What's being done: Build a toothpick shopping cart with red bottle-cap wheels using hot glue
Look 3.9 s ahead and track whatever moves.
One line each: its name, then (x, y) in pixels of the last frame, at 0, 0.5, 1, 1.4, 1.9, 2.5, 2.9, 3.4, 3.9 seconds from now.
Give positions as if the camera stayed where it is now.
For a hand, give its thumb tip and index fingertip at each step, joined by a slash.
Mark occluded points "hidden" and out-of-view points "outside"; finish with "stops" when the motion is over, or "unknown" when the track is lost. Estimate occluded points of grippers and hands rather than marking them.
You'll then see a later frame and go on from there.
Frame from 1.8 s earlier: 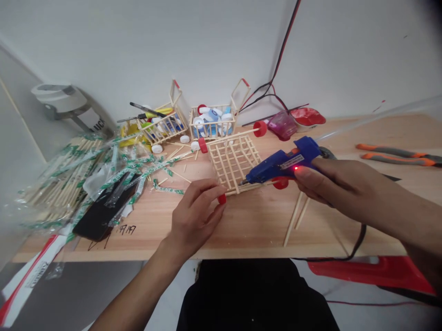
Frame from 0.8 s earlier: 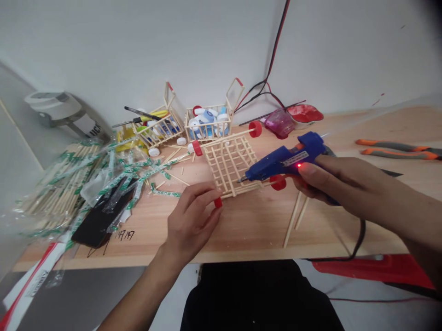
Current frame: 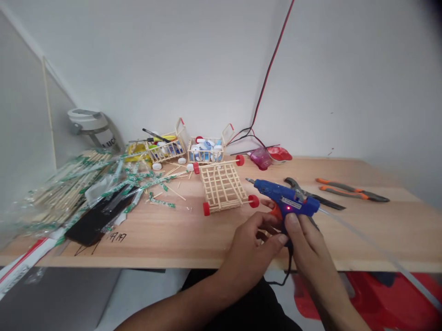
blue hot glue gun: (287, 200) (286, 196) (295, 198) (291, 196) (293, 194) (288, 196) (281, 192) (281, 194) (273, 193)
long translucent glue stick: (380, 255) (398, 259) (425, 255) (416, 254) (414, 267) (419, 269) (411, 270) (411, 259) (390, 229)
left hand: (285, 236)/(282, 227) (295, 234)/(280, 225) (300, 239)/(285, 230) (295, 235)/(283, 226) (301, 239)/(286, 213) (294, 238)/(280, 219) (291, 234)/(273, 215) (290, 234)/(273, 217) (288, 232)/(270, 218)
right hand: (287, 214)/(282, 228) (298, 215)/(289, 206) (349, 216)/(355, 219) (341, 212)/(347, 215) (330, 210)/(335, 210) (324, 204)/(323, 212) (321, 213)/(331, 203) (325, 207)/(326, 212) (312, 197)/(315, 213)

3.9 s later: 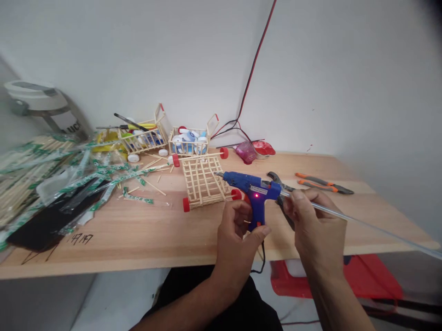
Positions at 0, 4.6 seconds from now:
wooden stick cart with red wheels: (204, 179) (193, 186)
left hand: (267, 227)/(251, 213) (184, 215)/(184, 205)

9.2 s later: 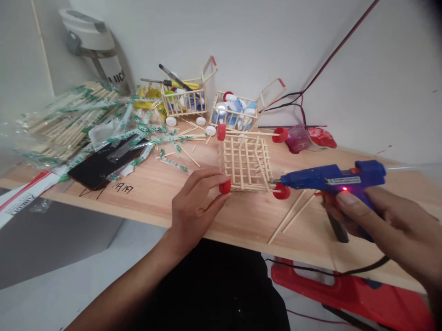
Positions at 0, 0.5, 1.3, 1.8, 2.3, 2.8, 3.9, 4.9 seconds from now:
blue hot glue gun: (338, 180) (334, 179) (327, 179) (327, 179) (329, 179) (340, 177) hidden (314, 174)
long translucent glue stick: (407, 167) (401, 163) (392, 161) (393, 160) (397, 159) (408, 158) hidden (378, 158)
right hand: (337, 199)/(342, 217) (330, 206)/(351, 215) (321, 203)/(319, 182) (322, 204)/(323, 190) (322, 205)/(328, 192) (331, 203)/(333, 189) unknown

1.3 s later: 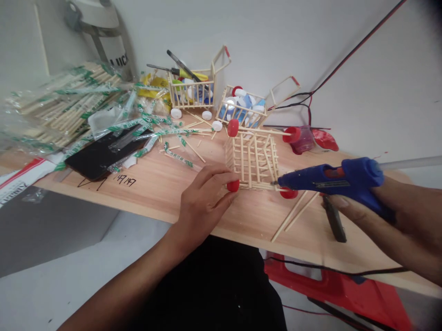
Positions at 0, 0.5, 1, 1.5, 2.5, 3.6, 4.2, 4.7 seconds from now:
blue hot glue gun: (337, 180) (337, 180) (339, 180) (351, 179) hidden (325, 175) (375, 175) outside
long translucent glue stick: (412, 165) (413, 165) (416, 164) (428, 163) hidden (401, 161) hidden hidden
wooden stick cart with red wheels: (253, 160) (253, 160) (253, 160) (253, 159) (252, 159) (251, 159) (260, 157) (264, 156)
right hand: (335, 204)/(330, 183) (335, 205)/(334, 191) (334, 205)/(338, 193) (346, 204)/(343, 190) unknown

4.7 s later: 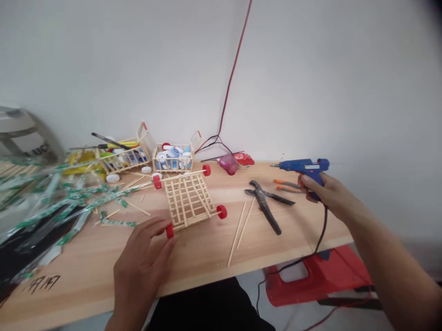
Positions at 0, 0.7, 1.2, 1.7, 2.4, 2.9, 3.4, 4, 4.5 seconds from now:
blue hot glue gun: (308, 169) (296, 183) (291, 186) (282, 193) stops
left hand: (171, 236)/(170, 225) (174, 235)/(170, 222) (174, 237)/(172, 224) (174, 238)/(172, 228) (177, 237)/(174, 227) (181, 236)/(184, 217) (184, 235)/(189, 216) (185, 229)/(186, 207) (186, 227)/(186, 211)
right hand: (300, 175)/(302, 184) (298, 179)/(294, 193) unknown

